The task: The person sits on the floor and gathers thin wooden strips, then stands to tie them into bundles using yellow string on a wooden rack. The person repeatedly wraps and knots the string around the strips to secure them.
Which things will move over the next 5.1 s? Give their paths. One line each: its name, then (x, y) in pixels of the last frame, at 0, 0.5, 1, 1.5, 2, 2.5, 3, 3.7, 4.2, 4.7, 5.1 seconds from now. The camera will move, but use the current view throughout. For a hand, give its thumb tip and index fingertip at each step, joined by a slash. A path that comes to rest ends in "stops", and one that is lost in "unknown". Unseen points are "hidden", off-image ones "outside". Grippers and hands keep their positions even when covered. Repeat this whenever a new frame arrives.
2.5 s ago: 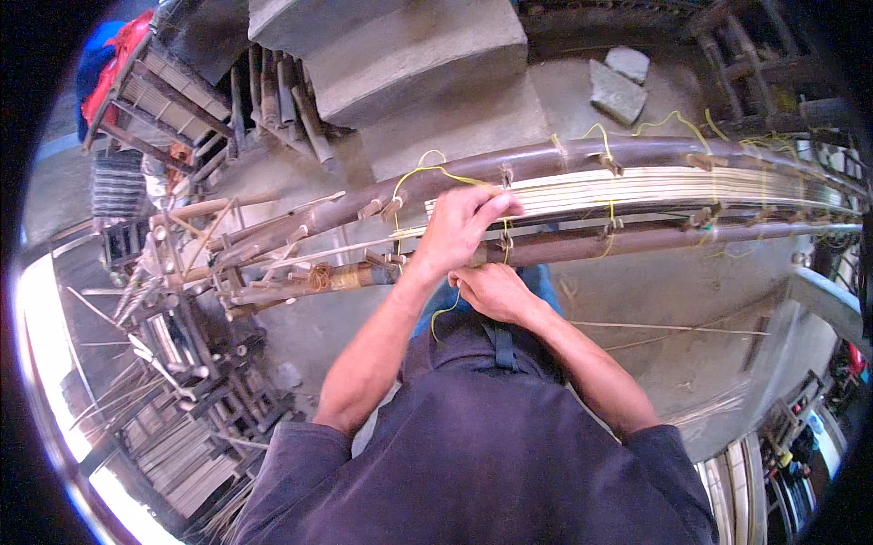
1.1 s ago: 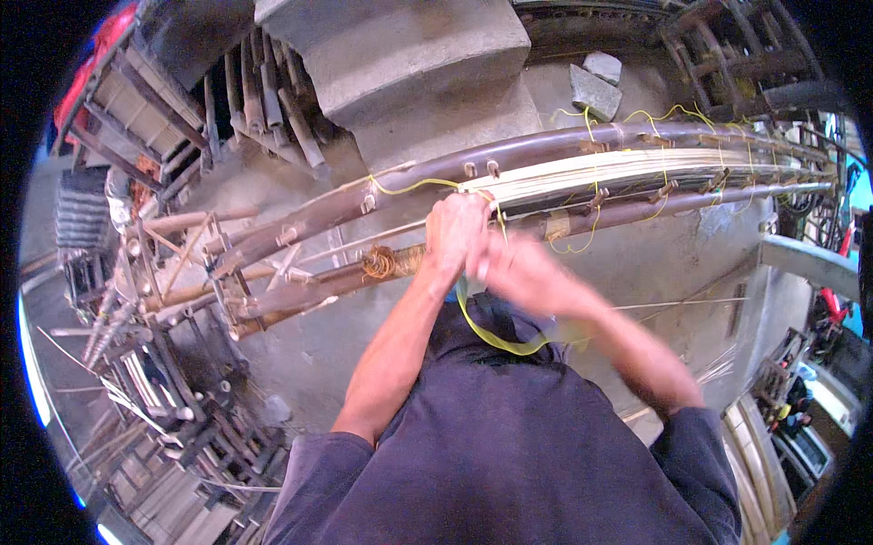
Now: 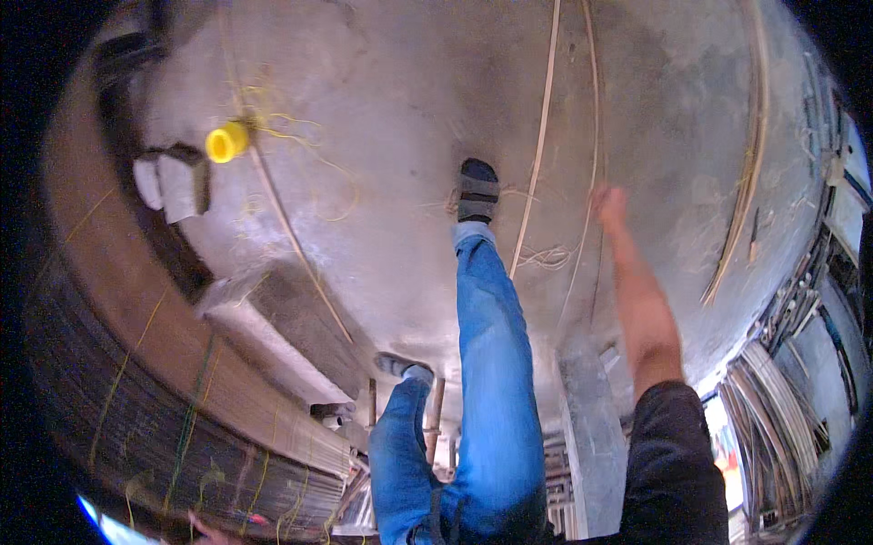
long thin bamboo strip: (602, 170) (630, 184) hidden hidden (179, 531) hidden hidden hidden hidden hidden hidden
left hand: (184, 524)/(165, 540) (187, 517)/(178, 537) (536, 524)/(533, 492) outside outside/(331, 537) outside unknown
right hand: (587, 188)/(590, 196) (625, 209)/(626, 209) unknown

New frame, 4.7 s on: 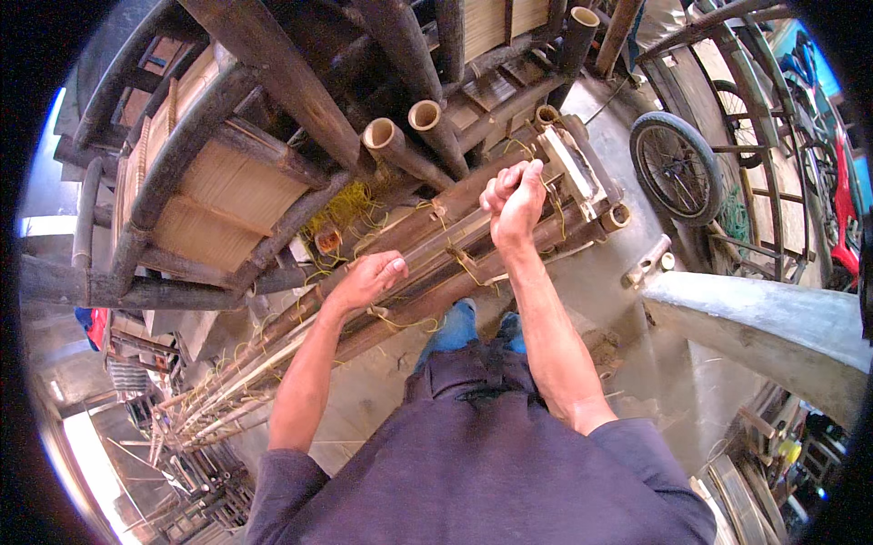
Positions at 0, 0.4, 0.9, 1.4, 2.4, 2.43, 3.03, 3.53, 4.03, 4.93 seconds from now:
long thin bamboo strip: (357, 293) (387, 279) (369, 309) (366, 306) (425, 272) (423, 273) (392, 335) stops
yellow string: (552, 191) (552, 191) (552, 191) (552, 191) (511, 152) (514, 155) (551, 191) (528, 182) stops
yellow string: (449, 238) (449, 238) (348, 233) (461, 259) (444, 235) stops
yellow string: (382, 316) (382, 316) (382, 316) (382, 316) (382, 316) (382, 316) (382, 316) (382, 316) (264, 319) (384, 289)
left hand: (403, 262)/(399, 276) (441, 255)/(440, 246) (456, 252)/(453, 248) (451, 247)/(452, 247) (545, 199)/(539, 205) (542, 199)/(536, 206) (540, 123)/(550, 140) (308, 175)/(326, 184) (384, 297)/(383, 294) (367, 215)/(371, 230)
right hand: (545, 161)/(517, 180) (500, 324)/(503, 298) (336, 231)/(339, 213) (453, 317)/(452, 312) (503, 170)/(514, 166) (452, 178)/(464, 169) (529, 281)/(526, 277) (652, 322)/(651, 330) (238, 314)/(247, 291) (400, 320)/(385, 312)

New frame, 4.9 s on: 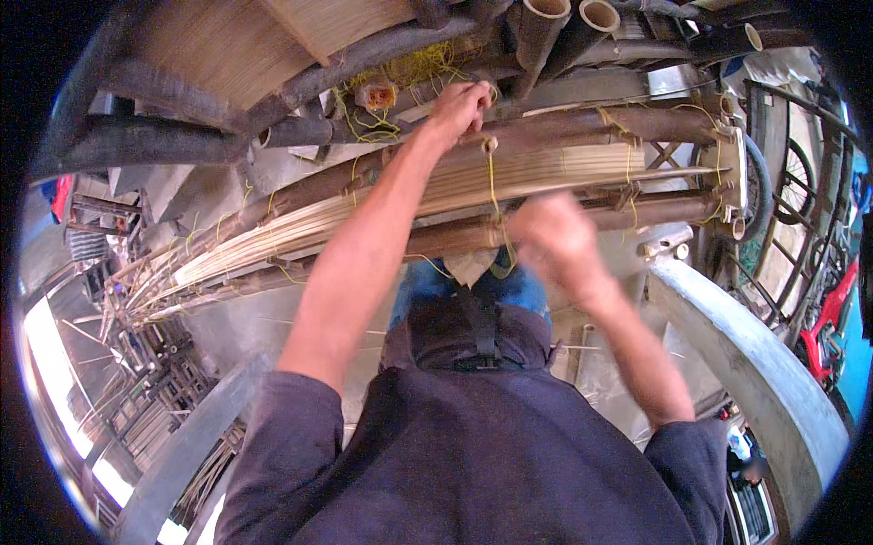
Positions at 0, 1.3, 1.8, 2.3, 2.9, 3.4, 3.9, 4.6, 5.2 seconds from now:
yellow string: (355, 184) (362, 229) (379, 202) (322, 234) (322, 234) (322, 234) (322, 234) (322, 234) hidden
yellow string: (269, 225) (269, 225) (269, 225) (226, 256) (281, 263) (298, 232) (260, 256) stops
yellow string: (218, 245) (218, 245) (218, 245) (218, 245) (218, 245) (218, 245) (194, 282) (235, 268) (215, 270)
left hand: (488, 81)/(485, 101) (376, 221)/(378, 221) (261, 109)/(287, 117) (286, 251)/(292, 240) (284, 234)/(292, 237) (301, 149)/(314, 162) (243, 266)/(248, 259) (220, 238)/(234, 241) (180, 217)/(189, 209)
right hand: (525, 239)/(515, 222) (361, 283)/(367, 276) (655, 304)/(629, 296) (190, 263)/(204, 253) (274, 301)/(281, 301) (321, 305)/(303, 286) (180, 298)/(187, 292) (248, 306)/(250, 302) (222, 309)/(228, 296)

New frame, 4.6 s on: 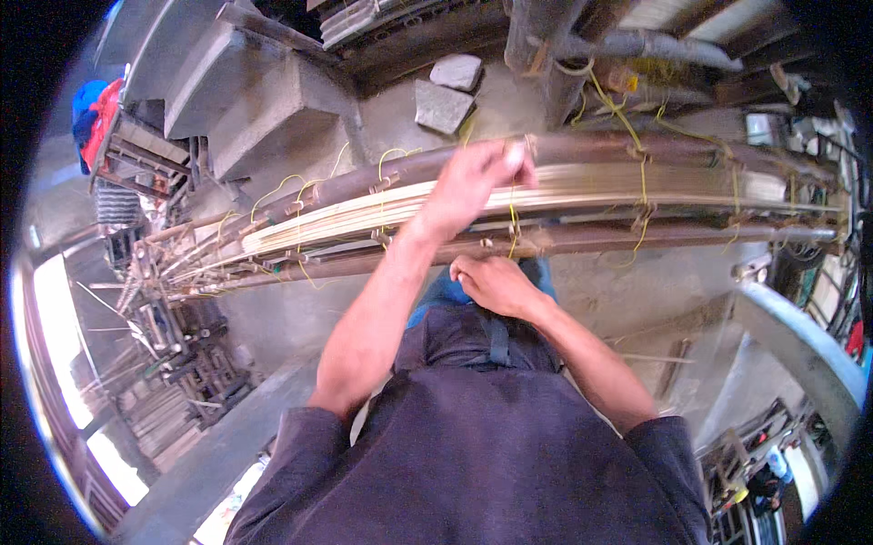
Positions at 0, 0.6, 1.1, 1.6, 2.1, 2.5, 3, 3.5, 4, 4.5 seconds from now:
yellow string: (382, 204) (387, 210) (390, 210) (372, 224) (359, 228) stops
yellow string: (300, 229) (300, 229) (300, 229) (300, 229) (306, 229) (279, 245) (305, 222) (303, 243) (288, 251) (288, 251)
yellow string: (254, 225) (254, 225) (254, 225) (254, 225) (254, 225) (254, 225) (254, 225) (254, 225) (261, 275) (265, 242)
left hand: (524, 156)/(525, 170) (355, 128)/(362, 127) (406, 229)/(409, 224) (403, 123)/(406, 141) (285, 158)/(296, 154) (292, 240)/(299, 225) (321, 240)/(325, 234) (324, 154)/(324, 175) (255, 243)/(265, 238) (275, 251)/(283, 252)
right hand: (469, 281)/(469, 276) (404, 286)/(411, 268) (382, 156)/(401, 145) (375, 290)/(372, 289) (336, 288)/(345, 275) (307, 272)/(310, 275) (281, 173)/(300, 167) (316, 301)/(319, 298) (286, 300)/(292, 290) (249, 207)/(269, 203)

